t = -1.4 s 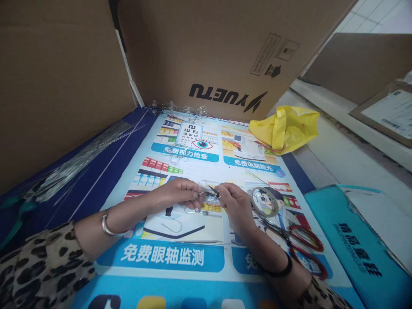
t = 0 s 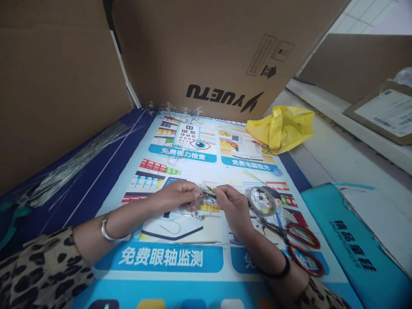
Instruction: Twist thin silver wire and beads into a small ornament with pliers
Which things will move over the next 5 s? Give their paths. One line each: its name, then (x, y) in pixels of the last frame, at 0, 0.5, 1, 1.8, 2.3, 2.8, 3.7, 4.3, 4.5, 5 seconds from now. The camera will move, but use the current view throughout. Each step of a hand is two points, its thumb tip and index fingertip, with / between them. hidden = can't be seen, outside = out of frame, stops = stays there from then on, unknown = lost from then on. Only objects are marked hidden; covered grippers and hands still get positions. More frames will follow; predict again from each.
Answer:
yellow-handled needle-nose pliers: (212, 192) (212, 192) (211, 191) (219, 197) (223, 190) (217, 201) (216, 200) (223, 198) (219, 200) (216, 200)
left hand: (203, 194)/(202, 200) (207, 196)/(204, 201) (203, 197)/(202, 201) (198, 192)/(194, 197) (195, 190)/(194, 194) (196, 191)/(195, 194) (196, 195)/(196, 199) stops
right hand: (217, 190)/(215, 196) (215, 191)/(212, 196) (212, 193)/(210, 198) (225, 210)/(220, 194) (230, 201)/(225, 195) (218, 209)/(220, 203) (218, 206)/(219, 199) (225, 203)/(225, 196) (221, 206)/(220, 199) (219, 205)/(219, 197)

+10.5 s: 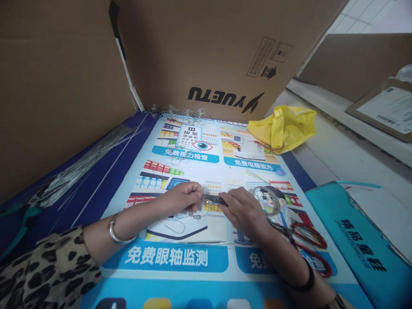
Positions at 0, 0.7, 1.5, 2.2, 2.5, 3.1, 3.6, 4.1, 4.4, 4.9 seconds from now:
yellow-handled needle-nose pliers: (220, 200) (219, 199) (223, 195) (229, 190) (218, 197) (229, 192) (223, 198) (223, 190) (220, 190) (216, 190)
silver wire and bead ornament: (203, 199) (203, 199) (208, 200) (208, 205) (208, 211) (207, 206) stops
left hand: (205, 195)/(202, 199) (205, 194)/(200, 198) (204, 190)/(203, 198) (204, 196)/(205, 200) (207, 202)/(211, 207) (206, 191)/(204, 199) (209, 195)/(207, 204) (209, 199)/(208, 203) (209, 200)/(208, 203) (212, 205)/(207, 208)
right hand: (222, 206)/(220, 197) (220, 205)/(219, 198) (217, 202)/(212, 196) (220, 198)/(217, 196) (217, 207)/(208, 201) (216, 211)/(217, 193) (214, 206)/(214, 201) (217, 198)/(215, 195) (214, 201)/(212, 198) (210, 200)/(209, 197)

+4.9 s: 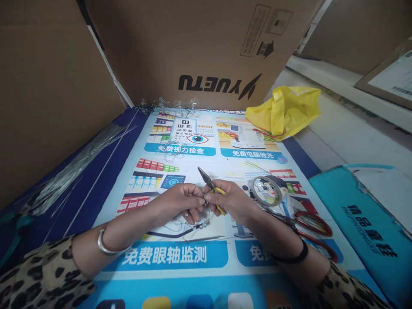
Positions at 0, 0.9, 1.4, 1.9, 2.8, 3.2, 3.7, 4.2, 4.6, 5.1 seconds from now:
yellow-handled needle-nose pliers: (211, 185) (220, 184) (223, 179) (218, 185) (230, 179) (223, 185) (222, 185) (230, 182) (220, 185) (221, 186)
silver wire and bead ornament: (203, 204) (201, 201) (204, 198) (204, 200) (201, 197) (201, 193) (202, 196) (202, 196) (202, 198) (199, 194)
left hand: (207, 202)/(202, 205) (200, 198)/(200, 199) (203, 195)/(198, 198) (203, 195)/(199, 200) (199, 189)/(197, 193) (198, 186)/(196, 190) (200, 189)/(197, 194) (202, 189)/(198, 196) (201, 190)/(197, 197) (198, 187)/(196, 194)
right hand: (205, 197)/(204, 193) (215, 200)/(213, 188) (215, 190)/(215, 185) (213, 197)/(211, 194) (220, 188)/(221, 181) (215, 201)/(214, 192) (212, 198)/(214, 193) (220, 192)/(222, 186) (212, 197)/(213, 192) (217, 201)/(217, 193)

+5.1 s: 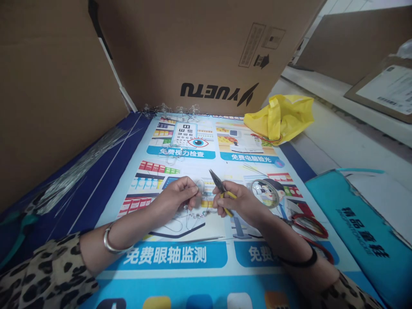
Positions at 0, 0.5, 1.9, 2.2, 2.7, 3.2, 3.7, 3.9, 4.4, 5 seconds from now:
yellow-handled needle-nose pliers: (221, 187) (234, 179) (226, 184) (225, 186) (222, 186) (222, 187) (225, 185) (225, 185) (223, 187) (223, 188)
left hand: (199, 188)/(196, 195) (196, 184)/(194, 190) (202, 192)/(199, 198) (203, 192)/(199, 198) (203, 192)/(198, 197) (202, 193)/(198, 199) (204, 196)/(200, 201) (205, 196)/(200, 201) (203, 197)/(200, 201) (201, 195)/(199, 200)
right hand: (217, 201)/(217, 194) (227, 186)/(226, 181) (216, 193)/(216, 189) (215, 196)/(216, 191) (212, 198)/(214, 193) (212, 198)/(213, 192) (216, 193)/(216, 190) (217, 193)/(217, 190) (217, 195)/(216, 194) (214, 199)/(214, 194)

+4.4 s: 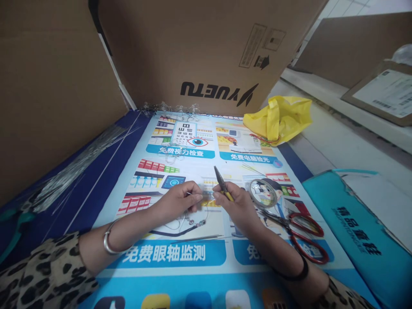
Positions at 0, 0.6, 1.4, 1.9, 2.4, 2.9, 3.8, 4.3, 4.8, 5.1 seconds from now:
yellow-handled needle-nose pliers: (223, 186) (222, 187) (219, 184) (222, 185) (217, 188) (209, 196) (210, 196) (214, 193) (218, 187) (219, 186)
left hand: (203, 196)/(199, 200) (201, 194)/(198, 199) (203, 192)/(198, 197) (201, 186)/(196, 193) (202, 186)/(195, 192) (200, 187)/(196, 193) (200, 188)/(197, 194) (202, 187)/(198, 195) (204, 192)/(203, 200) (204, 193)/(204, 199)
right hand: (216, 194)/(215, 193) (213, 197)/(214, 193) (214, 192)/(213, 189) (219, 190)/(216, 191) (215, 193)/(216, 198) (212, 199)/(209, 199) (212, 199)/(208, 199) (212, 197)/(211, 199) (216, 192)/(215, 195) (217, 192)/(216, 195)

